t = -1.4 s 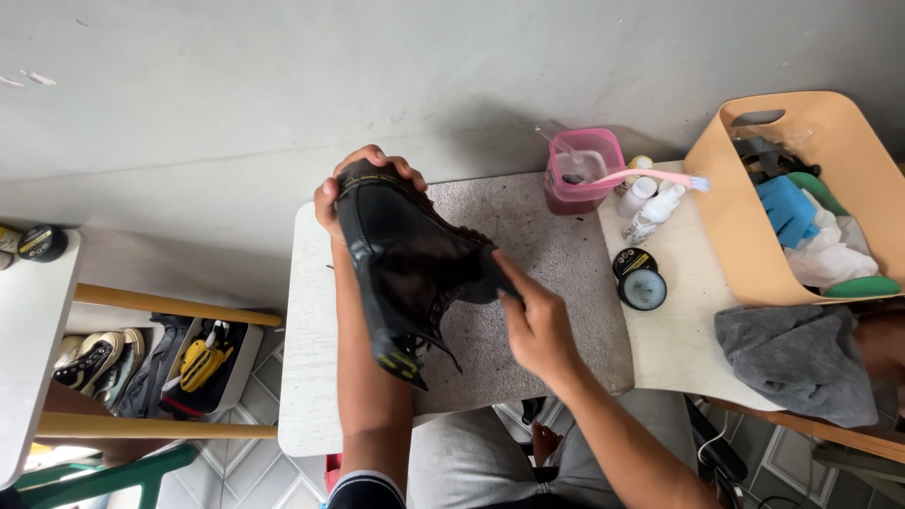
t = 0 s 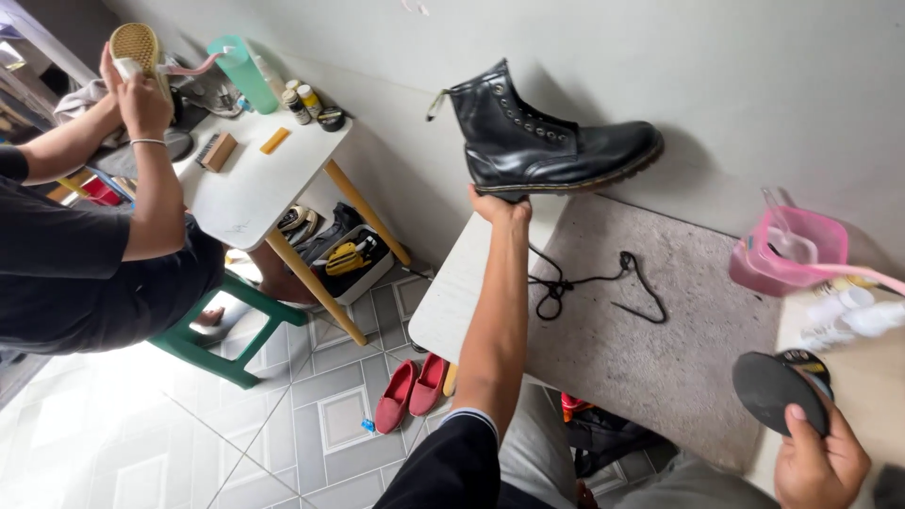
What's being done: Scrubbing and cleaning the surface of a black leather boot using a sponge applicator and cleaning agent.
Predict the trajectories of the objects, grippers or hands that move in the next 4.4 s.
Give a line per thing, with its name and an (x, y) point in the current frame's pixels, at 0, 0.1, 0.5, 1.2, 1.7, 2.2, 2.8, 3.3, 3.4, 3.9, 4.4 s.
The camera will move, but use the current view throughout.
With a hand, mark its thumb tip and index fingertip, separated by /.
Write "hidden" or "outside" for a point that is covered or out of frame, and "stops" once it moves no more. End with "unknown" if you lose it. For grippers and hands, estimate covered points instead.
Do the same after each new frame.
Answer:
black leather boot: (537, 144) (551, 146) (578, 181) (546, 163) (549, 162) (548, 170) (550, 162) (568, 158) (570, 157) (577, 152) (601, 150)
round black sponge applicator: (778, 393) (782, 388) (738, 326) (694, 312) (701, 309) stops
left hand: (488, 154)/(525, 144) (491, 160)/(527, 149) (493, 175)/(531, 166) (508, 169)/(536, 168) (503, 167)/(528, 164) (488, 169)/(511, 164) (486, 174)/(505, 170) (491, 180)/(507, 177) (490, 181)/(505, 178) (484, 181)/(503, 163) (542, 196)/(510, 158)
right hand: (795, 407)/(808, 380) (795, 399)/(802, 371) (754, 331)/(749, 307) (714, 312)/(705, 291) (718, 305)/(710, 285) (720, 306)/(712, 286) (717, 305)/(710, 286) stops

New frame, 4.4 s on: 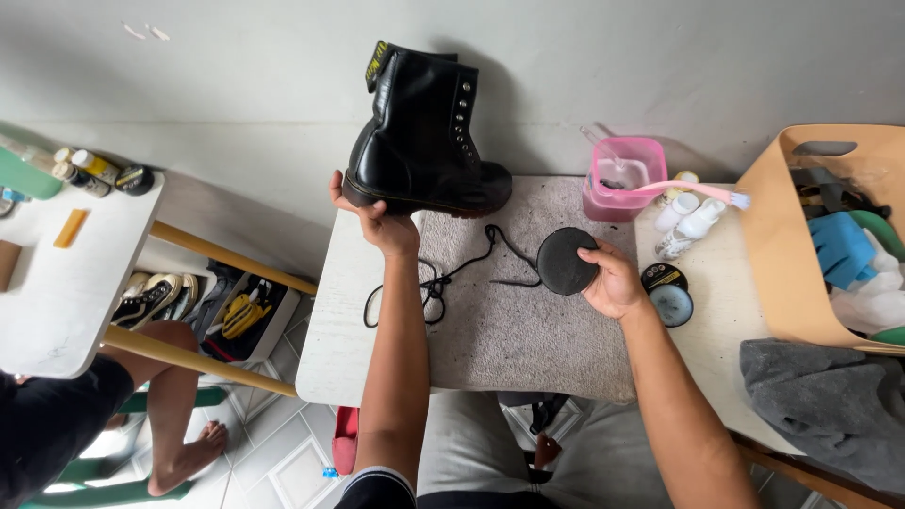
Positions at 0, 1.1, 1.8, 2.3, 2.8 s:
black leather boot: (421, 141) (510, 280) (506, 275) (502, 280) (494, 279)
round black sponge applicator: (567, 260) (581, 245) (577, 372) (558, 413) (561, 414)
left hand: (385, 206)/(337, 176) (529, 370)/(479, 325) (522, 362)/(513, 337) (524, 379)/(518, 350) (537, 377)/(536, 346)
right hand: (579, 249)/(568, 238) (599, 237)/(598, 227) (582, 385)/(578, 357) (561, 424)/(543, 405) (573, 421)/(543, 402)

